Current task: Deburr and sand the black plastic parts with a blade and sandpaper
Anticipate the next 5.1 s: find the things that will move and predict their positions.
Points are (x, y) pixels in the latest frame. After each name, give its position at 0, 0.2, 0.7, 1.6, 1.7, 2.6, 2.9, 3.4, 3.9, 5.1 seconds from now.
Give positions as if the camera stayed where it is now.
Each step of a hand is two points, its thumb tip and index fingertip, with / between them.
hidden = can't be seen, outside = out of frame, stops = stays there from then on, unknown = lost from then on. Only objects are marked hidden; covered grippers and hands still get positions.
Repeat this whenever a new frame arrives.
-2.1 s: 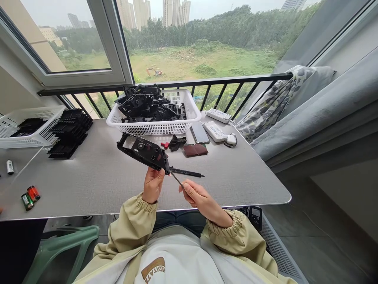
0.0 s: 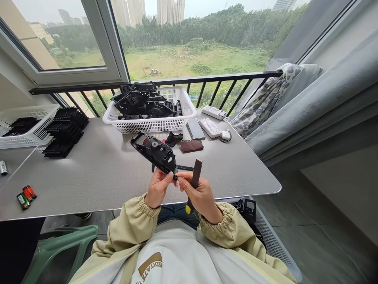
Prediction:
black plastic molded part: (155, 153) (152, 153) (165, 158) (155, 160) (155, 160) (156, 159) (160, 161) (165, 162) (164, 164) (182, 159)
flat metal file with black and yellow handle: (194, 185) (197, 187) (198, 185) (184, 185) (186, 186) (191, 181) (183, 176) (186, 183) (188, 183) (189, 179)
left hand: (173, 173)/(172, 171) (172, 171)/(170, 170) (179, 182)/(177, 173) (153, 162)/(154, 159) (152, 162)/(154, 158) (153, 160)/(153, 155) (163, 165)/(161, 154) (167, 170)/(166, 160) (169, 176)/(167, 159) (171, 172)/(174, 177)
right hand: (178, 177)/(175, 177) (182, 178)/(175, 179) (183, 174)/(184, 179) (181, 177)/(174, 187) (175, 179)/(175, 187) (179, 174)/(178, 179) (181, 172)/(176, 178) (183, 172)/(179, 180) (185, 172)/(182, 179) (190, 180)/(184, 182)

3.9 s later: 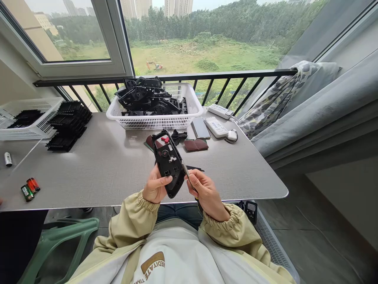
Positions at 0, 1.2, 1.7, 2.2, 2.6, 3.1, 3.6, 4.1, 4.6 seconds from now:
black plastic molded part: (168, 163) (187, 158) (187, 158) (188, 157) (187, 158) (185, 159) (180, 164) (160, 155) (158, 154)
flat metal file with black and yellow handle: (192, 184) (193, 180) (192, 179) (195, 178) (193, 179) (191, 182) (189, 186) (196, 174) (198, 186)
left hand: (173, 176)/(171, 157) (175, 171)/(177, 176) (174, 170)/(176, 177) (173, 168)/(174, 175) (175, 170)/(176, 177) (173, 166)/(170, 179) (178, 168)/(174, 160) (159, 162)/(154, 157) (161, 164)/(153, 158)
right hand: (190, 173)/(185, 179) (195, 181)/(188, 182) (193, 180)/(187, 181) (195, 179)/(189, 180) (194, 181)/(189, 182) (193, 182)/(187, 185) (191, 186)/(185, 189) (194, 175)/(190, 175) (184, 179)/(182, 178)

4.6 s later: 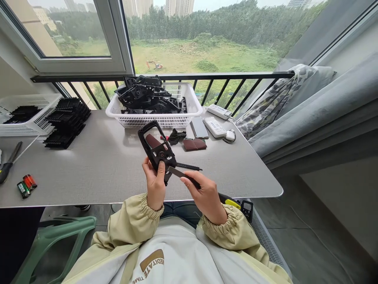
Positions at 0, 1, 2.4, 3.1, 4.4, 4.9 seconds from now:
black plastic molded part: (158, 151) (141, 140) (145, 139) (142, 139) (160, 140) (159, 140)
flat metal file with black and yellow handle: (196, 184) (182, 153) (198, 157) stops
folded maroon sandpaper with green backing: (154, 143) (154, 143) (154, 143) (158, 140) (165, 147) (165, 147)
left hand: (160, 161)/(153, 156) (142, 142)/(136, 140) (143, 140)/(139, 140) (141, 141)/(136, 141) (166, 151)/(155, 142) (164, 147)/(153, 142)
right hand: (183, 176)/(181, 175) (183, 155)/(176, 149) (184, 147)/(183, 142) (167, 154)/(159, 145) (171, 140)/(173, 143) (172, 139)/(174, 141)

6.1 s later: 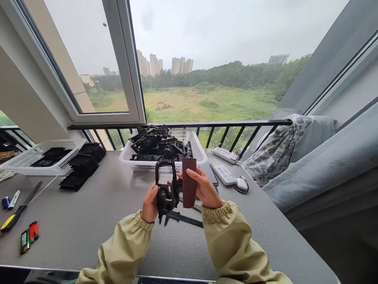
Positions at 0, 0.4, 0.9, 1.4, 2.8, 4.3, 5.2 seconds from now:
black plastic molded part: (167, 191) (175, 193) (179, 186) (180, 189) (184, 198) (178, 181) (186, 182)
folded maroon sandpaper with green backing: (189, 183) (191, 186) (197, 181) (194, 179) (202, 195) (196, 188) (197, 192)
left hand: (159, 185)/(164, 185) (178, 177)/(175, 176) (176, 172)/(176, 173) (177, 173)/(179, 176) (182, 196)/(187, 190) (174, 171)/(178, 167) (185, 181)/(183, 172)
right hand: (186, 168)/(183, 170) (186, 173)/(182, 172) (190, 177)/(186, 181) (190, 182)/(183, 182) (201, 191)/(192, 191) (190, 178)/(185, 180) (190, 186)/(185, 189)

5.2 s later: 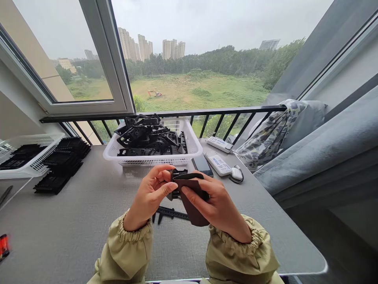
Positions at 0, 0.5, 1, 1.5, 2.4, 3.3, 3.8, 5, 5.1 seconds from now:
black plastic molded part: (178, 181) (177, 180) (175, 175) (171, 165) (164, 153) (170, 154) (169, 153) (185, 160) (186, 160)
folded maroon sandpaper with green backing: (193, 199) (199, 200) (196, 204) (199, 203) (194, 203) (193, 209) (191, 211) (199, 209) (199, 210)
left hand: (177, 181)/(175, 169) (176, 178)/(166, 176) (172, 172)/(160, 166) (164, 167)/(155, 167) (172, 176)/(168, 171) (166, 170)/(150, 167) (165, 170)/(154, 166) (175, 177)/(164, 167) (181, 182)/(163, 166)
right hand: (184, 187)/(178, 191) (189, 180)/(183, 184) (184, 182)/(181, 187) (188, 179)/(187, 186) (183, 180)/(185, 192) (181, 179)/(179, 185) (179, 177)/(176, 182) (193, 172)/(186, 174) (194, 173)/(187, 174)

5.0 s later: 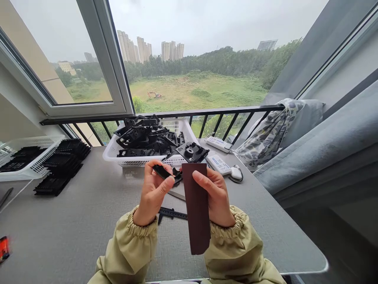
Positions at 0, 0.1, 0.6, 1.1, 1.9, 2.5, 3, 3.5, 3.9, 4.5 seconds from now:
black plastic molded part: (183, 159) (184, 159) (180, 163) (183, 161) (176, 157) (178, 160) (180, 160) (182, 162) (174, 156) (170, 152)
folded maroon sandpaper with green backing: (197, 207) (197, 209) (201, 203) (192, 202) (189, 206) (193, 206) (199, 205) (199, 205) (191, 203) (187, 196)
left hand: (173, 177)/(163, 167) (180, 182)/(162, 166) (155, 164)/(151, 159) (169, 170)/(159, 175) (159, 178)/(166, 179) (169, 175)/(160, 177) (154, 167)/(154, 174) (169, 175)/(158, 173) (163, 178)/(160, 177) (163, 174)/(163, 171)
right hand: (191, 171)/(184, 173) (192, 172)/(185, 174) (198, 169)/(190, 169) (185, 175)/(180, 179) (179, 181)/(180, 192) (183, 179)/(180, 186) (193, 176)/(186, 179) (193, 176)/(187, 179) (179, 179)/(182, 191) (178, 176)/(181, 188)

